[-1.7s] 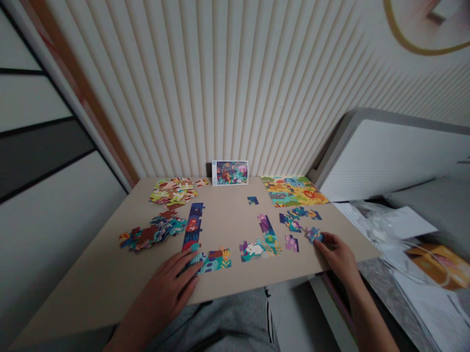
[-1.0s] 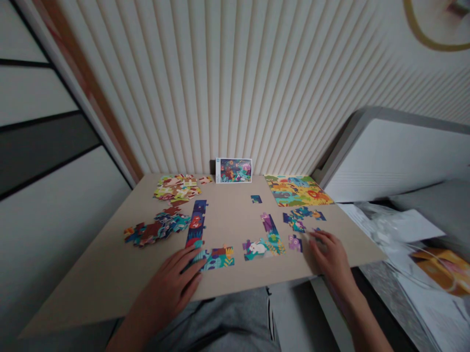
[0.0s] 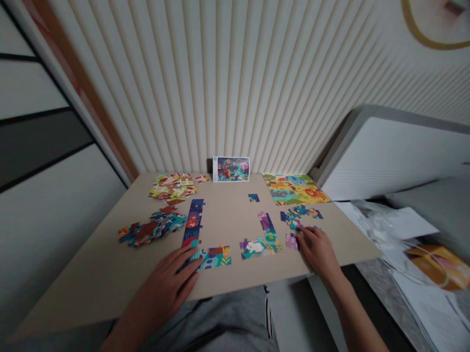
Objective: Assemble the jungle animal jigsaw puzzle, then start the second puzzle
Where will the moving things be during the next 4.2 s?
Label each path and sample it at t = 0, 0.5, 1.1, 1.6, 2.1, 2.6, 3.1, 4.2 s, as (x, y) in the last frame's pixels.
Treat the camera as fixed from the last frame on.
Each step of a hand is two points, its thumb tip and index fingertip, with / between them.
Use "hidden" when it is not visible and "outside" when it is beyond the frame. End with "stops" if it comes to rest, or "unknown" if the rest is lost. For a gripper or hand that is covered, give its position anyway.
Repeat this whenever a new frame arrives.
teal puzzle piece with pink flower: (295, 225) (295, 225) (269, 236) (237, 251) stops
left hand: (194, 277)/(203, 260) (194, 277)/(203, 260) (194, 276)/(204, 260) (194, 275)/(205, 261) (193, 273)/(204, 260) (191, 273)/(201, 259) (185, 229)/(192, 218) (212, 284)/(221, 261)
right hand: (299, 236)/(297, 229) (293, 228)/(298, 223) (276, 242)/(275, 220) (237, 262)/(237, 242) (236, 262)/(235, 249) (235, 258)/(235, 247) stops

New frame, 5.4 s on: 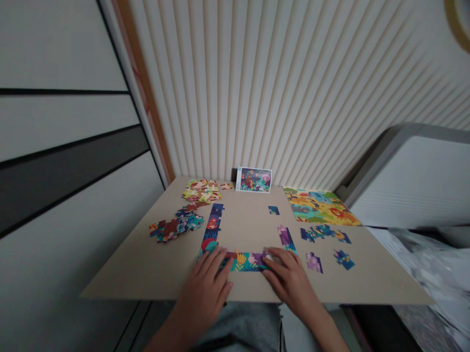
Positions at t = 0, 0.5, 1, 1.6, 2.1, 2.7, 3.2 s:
left hand: (228, 281)/(236, 260) (208, 264)/(212, 247) (208, 244)/(211, 230) (210, 234)/(215, 224) (209, 234)/(214, 227) (207, 236)/(214, 228) (206, 237)/(214, 229)
right hand: (269, 271)/(263, 260) (288, 267)/(286, 257) (293, 256)/(288, 246) (289, 245)/(284, 238) (276, 220)/(272, 214) (329, 242)/(329, 238) (341, 263)/(343, 254)

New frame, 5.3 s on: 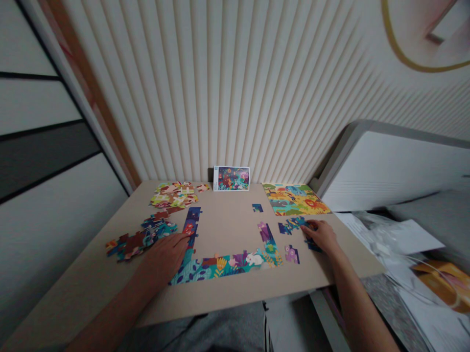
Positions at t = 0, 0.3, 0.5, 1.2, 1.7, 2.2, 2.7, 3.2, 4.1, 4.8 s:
teal and blue puzzle edge piece: (300, 222) (303, 223) (303, 218) (262, 212) (261, 215) (262, 214) (262, 212) (266, 212) (313, 242) (335, 246)
left hand: (184, 247)/(191, 241) (183, 247)/(191, 240) (184, 247)/(191, 240) (181, 248)/(191, 241) (183, 248)/(192, 241) (184, 247)/(191, 241) (184, 248)/(191, 241) (184, 247)/(191, 241) (178, 274)/(184, 257) (181, 274)/(185, 256)
right hand: (303, 225)/(307, 222) (306, 225)/(310, 218) (310, 220)/(306, 214) (264, 210)/(259, 208) (266, 219)/(261, 212) (268, 214)/(265, 208) (267, 212)/(266, 209) (271, 208)/(270, 205) (317, 238)/(314, 234) (341, 244)/(338, 241)

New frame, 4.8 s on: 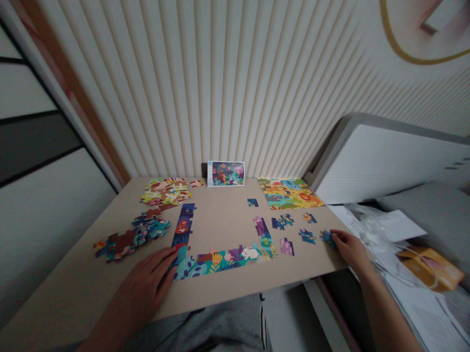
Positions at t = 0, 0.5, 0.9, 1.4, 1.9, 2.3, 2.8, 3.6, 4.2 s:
navy night-sky puzzle piece: (277, 223) (277, 223) (277, 223) (277, 223) (277, 223) (277, 223) (278, 223) (202, 206) (199, 206)
left hand: (175, 272)/(179, 253) (174, 272)/(180, 253) (175, 274)/(180, 255) (172, 281)/(179, 257) (171, 283)/(177, 258) (172, 281)/(179, 259) (173, 276)/(180, 258) (191, 223)/(195, 215) (192, 221)/(198, 212)
right hand: (333, 236)/(331, 233) (321, 230)/(320, 228) (319, 231)/(318, 231) (306, 220)/(303, 218) (307, 219)/(302, 217) (313, 232)/(308, 229) (281, 227)/(281, 222) (205, 206)/(205, 205) (202, 206)/(203, 203)

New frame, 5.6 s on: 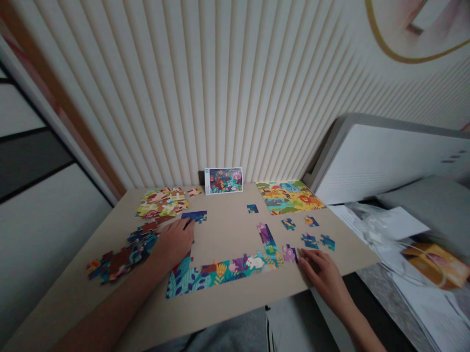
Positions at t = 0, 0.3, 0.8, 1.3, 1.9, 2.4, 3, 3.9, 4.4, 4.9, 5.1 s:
blue puzzle piece with orange figure: (311, 221) (311, 221) (311, 221) (311, 221) (308, 218) (233, 215) (213, 216) stops
left hand: (190, 232)/(195, 224) (190, 231)/(195, 223) (190, 232)/(194, 224) (189, 233)/(194, 224) (191, 232)/(195, 223) (193, 230)/(196, 225) (199, 227)/(206, 216) (199, 229)/(207, 218) (199, 229)/(206, 219) (192, 232)/(198, 228) (179, 260)/(189, 247)
right hand: (302, 260)/(300, 253) (293, 257)/(292, 248) (314, 247)/(311, 243) (316, 242)/(317, 240) (309, 222)/(316, 222) (238, 212)/(241, 212) (221, 213)/(222, 215) (214, 214)/(217, 210) (251, 244)/(246, 245) (288, 250)/(286, 247) (293, 248)/(291, 246)

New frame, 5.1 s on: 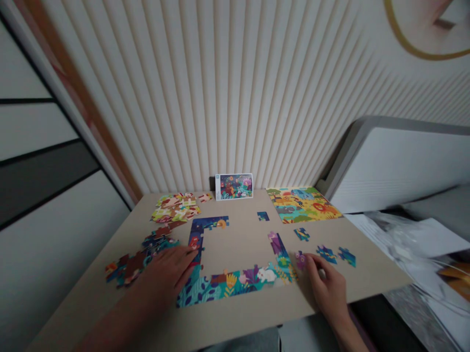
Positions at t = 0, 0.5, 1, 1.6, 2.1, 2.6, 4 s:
blue puzzle piece with teal and orange leaves: (326, 254) (326, 254) (326, 254) (326, 254) (326, 254) (324, 253) (261, 227)
left hand: (189, 268)/(199, 254) (178, 296)/(185, 272) (177, 297)/(185, 272) (177, 297)/(185, 272) (178, 298)/(184, 272) (178, 298)/(186, 272) (181, 300)/(188, 272)
right hand: (308, 262)/(305, 259) (303, 265)/(298, 261) (311, 266)/(307, 262) (326, 268)/(324, 267) (326, 267)/(324, 267) (328, 257)/(327, 256) (266, 223)/(262, 221)

